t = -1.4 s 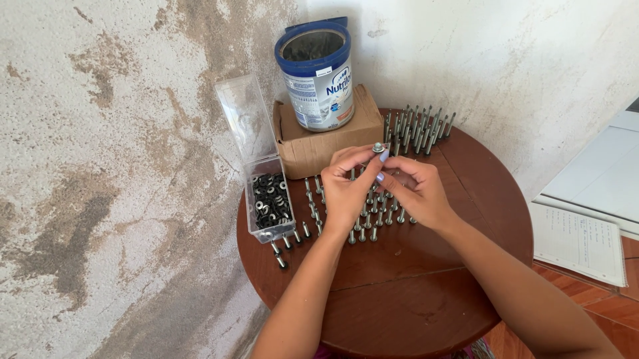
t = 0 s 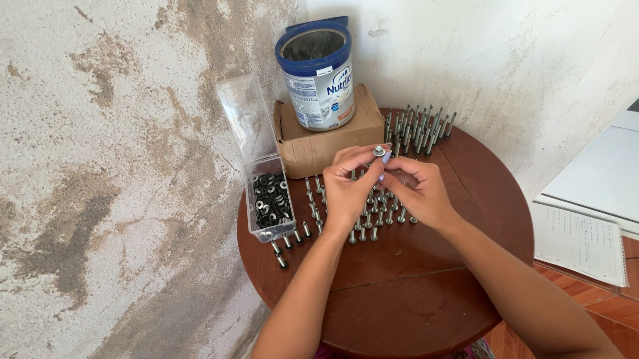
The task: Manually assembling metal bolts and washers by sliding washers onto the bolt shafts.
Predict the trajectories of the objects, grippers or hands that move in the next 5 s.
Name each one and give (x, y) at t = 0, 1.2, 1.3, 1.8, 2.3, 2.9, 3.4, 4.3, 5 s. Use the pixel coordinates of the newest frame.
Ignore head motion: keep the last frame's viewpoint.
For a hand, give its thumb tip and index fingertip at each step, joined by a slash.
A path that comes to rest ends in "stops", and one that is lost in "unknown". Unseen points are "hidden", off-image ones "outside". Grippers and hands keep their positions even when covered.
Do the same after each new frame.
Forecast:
long metal bolt with washer: (379, 154) (379, 154) (376, 153) (380, 156) (385, 158) (407, 181) (407, 181) (382, 113) (327, 50)
left hand: (389, 157)/(387, 151) (388, 158)/(387, 150) (386, 157)/(384, 149) (389, 159)/(388, 151) (391, 162)/(391, 153) (410, 183)/(409, 169) (409, 183)/(408, 169) (387, 152)/(375, 136) (390, 161)/(390, 151)
right hand: (377, 175)/(375, 175) (372, 175)/(379, 169) (376, 172)/(374, 168) (377, 175)/(380, 173) (376, 176)/(388, 172) (390, 171)/(400, 164) (388, 172)/(396, 163) (388, 128)/(392, 118) (334, 32)/(325, 39)

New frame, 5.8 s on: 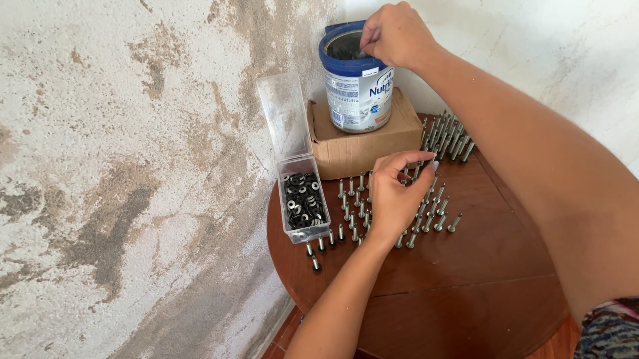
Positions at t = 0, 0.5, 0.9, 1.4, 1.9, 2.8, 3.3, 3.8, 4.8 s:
long metal bolt with washer: hidden hidden hidden hidden hidden (423, 115) (404, 150) (411, 155) (414, 158)
left hand: (431, 166)/(433, 157) (431, 167)/(433, 157) (428, 168)/(431, 159) (428, 169)/(429, 162) (428, 170)/(429, 163) (431, 157)/(433, 148) (414, 151)/(412, 142) (426, 158)/(418, 149) (425, 161)/(420, 153)
right hand: (365, 48)/(362, 49) (365, 46)/(361, 47) (385, 29)/(376, 25) (435, 132)/(428, 130) (433, 148)/(428, 147) (447, 120)/(445, 107) (416, 171)/(412, 162) (407, 185)/(401, 174) (408, 179)/(410, 175)

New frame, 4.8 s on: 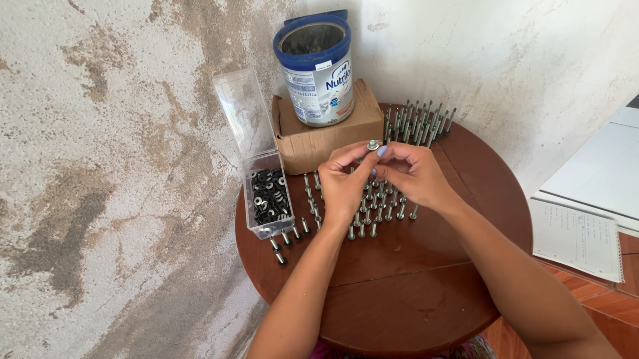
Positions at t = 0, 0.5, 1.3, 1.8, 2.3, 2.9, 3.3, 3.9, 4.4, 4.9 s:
long metal bolt with washer: (373, 149) (390, 160) (391, 164) (388, 160) (369, 145) (371, 148) (374, 147) (357, 147) (337, 47) (327, 47)
left hand: (383, 151)/(378, 144) (398, 163)/(395, 150) (397, 164)/(398, 153) (396, 162)/(396, 149) (381, 149)/(372, 137) (383, 149)/(376, 138) (387, 150)/(379, 139) (354, 137)/(352, 132) (367, 142)/(369, 135) (365, 143)/(368, 137)
right hand: (370, 170)/(372, 166) (378, 158)/(382, 153) (384, 153)/(387, 151) (381, 153)/(387, 153) (374, 162)/(363, 159) (370, 169)/(368, 165) (369, 171)/(374, 164) (370, 166)/(366, 161) (359, 44)/(361, 44) (330, 32)/(329, 32)

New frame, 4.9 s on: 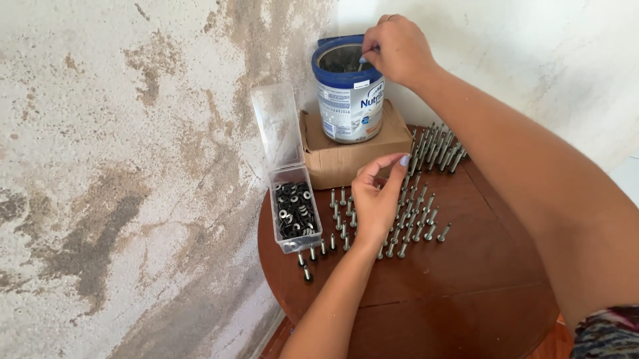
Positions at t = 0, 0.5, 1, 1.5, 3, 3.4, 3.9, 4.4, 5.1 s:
long metal bolt with washer: hidden hidden hidden (413, 165) (401, 160) (402, 162) (412, 167) (416, 171) (431, 186)
left hand: (405, 161)/(406, 154) (401, 161)/(405, 156) (403, 161)/(405, 154) (401, 163)/(404, 158) (416, 162)/(411, 154) (418, 167)/(415, 159) (423, 171)/(422, 160) (425, 174)/(426, 163) (437, 185)/(447, 173)
right hand: (365, 52)/(365, 52) (397, 60)/(404, 60) (414, 153)/(411, 148) (416, 159)/(411, 157) (404, 178)/(397, 171) (397, 184)/(399, 179) (402, 179)/(407, 177) (406, 177)/(412, 181) (419, 175)/(423, 176)

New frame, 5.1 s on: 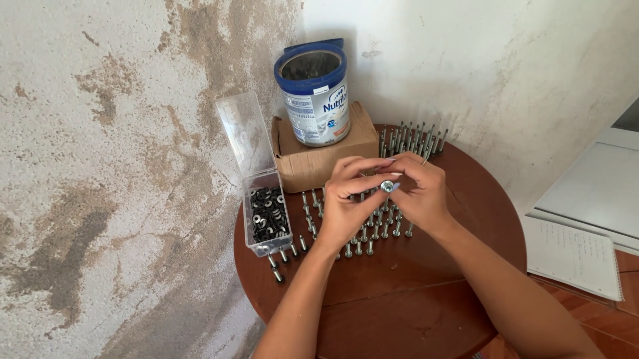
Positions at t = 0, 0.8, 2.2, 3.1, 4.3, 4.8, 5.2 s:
long metal bolt with washer: (387, 186) (379, 179) (364, 170) (377, 167) (378, 173) (373, 178) (369, 177)
left hand: (391, 186)/(396, 174) (386, 184)/(388, 171) (377, 170)/(375, 160) (385, 176)/(376, 159) (360, 162)/(362, 147) (364, 164)/(371, 150) (361, 163)/(365, 147)
right hand: (379, 176)/(383, 176) (365, 189)/(366, 176) (359, 192)/(366, 184) (375, 173)/(377, 169) (376, 172)/(379, 167) (377, 173)/(375, 175) (371, 183)/(374, 179)

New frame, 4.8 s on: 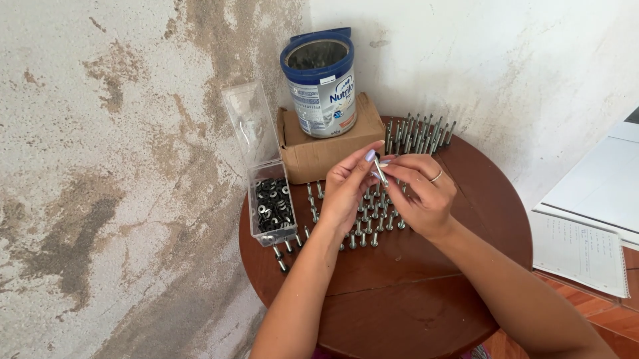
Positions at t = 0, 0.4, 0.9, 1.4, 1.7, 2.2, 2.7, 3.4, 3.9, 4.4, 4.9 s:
long metal bolt with washer: (380, 171) (376, 169) (347, 87) (332, 59) hidden hidden hidden hidden hidden hidden hidden
long metal bolt with washer: hidden hidden hidden hidden hidden hidden (430, 155) (360, 136) (359, 159) (370, 164) (373, 165)
left hand: (371, 156)/(378, 142) (369, 154)/(372, 138) (344, 146)/(342, 138) (344, 148)/(348, 141) (344, 150)/(350, 143) (347, 153)/(355, 149) (352, 154)/(361, 150) (368, 151)/(375, 149) (356, 153)/(355, 147) (385, 167)/(382, 158) (386, 168)/(380, 153)
right hand: (384, 165)/(382, 167) (378, 176)/(381, 171) (364, 81)/(363, 85) (333, 48)/(333, 44) (367, 61)/(367, 63) (438, 142)/(434, 138) (434, 150)/(429, 146) (378, 143)/(375, 135) (374, 177)/(374, 169) (373, 179)/(366, 169) (376, 183)/(370, 178)

